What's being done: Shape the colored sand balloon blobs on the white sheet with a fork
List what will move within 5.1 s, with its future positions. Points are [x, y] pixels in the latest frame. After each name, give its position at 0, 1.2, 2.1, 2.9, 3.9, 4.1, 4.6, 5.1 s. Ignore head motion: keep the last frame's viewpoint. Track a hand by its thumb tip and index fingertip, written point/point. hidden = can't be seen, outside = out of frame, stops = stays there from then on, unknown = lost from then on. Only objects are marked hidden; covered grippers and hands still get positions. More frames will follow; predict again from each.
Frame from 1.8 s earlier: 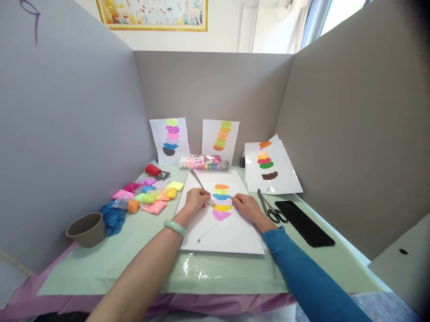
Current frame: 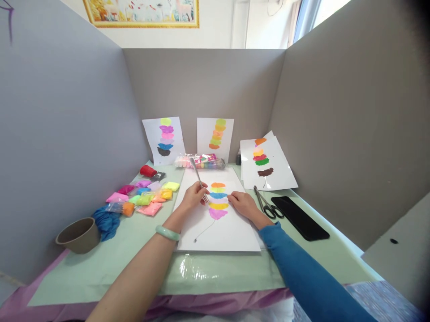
left hand: [207, 190]/[207, 188] [203, 194]/[206, 192] [207, 197]/[210, 196] [209, 198]/[209, 197] stops

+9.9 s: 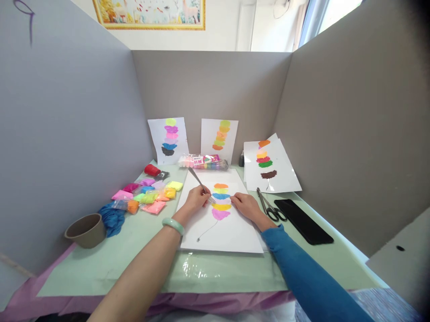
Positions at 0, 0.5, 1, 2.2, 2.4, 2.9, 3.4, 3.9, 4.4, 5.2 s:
left hand: [209, 196]/[209, 194] [207, 196]/[208, 194] [206, 196]/[208, 194] [206, 186]/[206, 192] [204, 190]/[203, 196] [208, 199]/[207, 203] [210, 190]/[205, 190] [209, 196]/[204, 192] [210, 196]/[210, 195] [212, 198]/[215, 197]

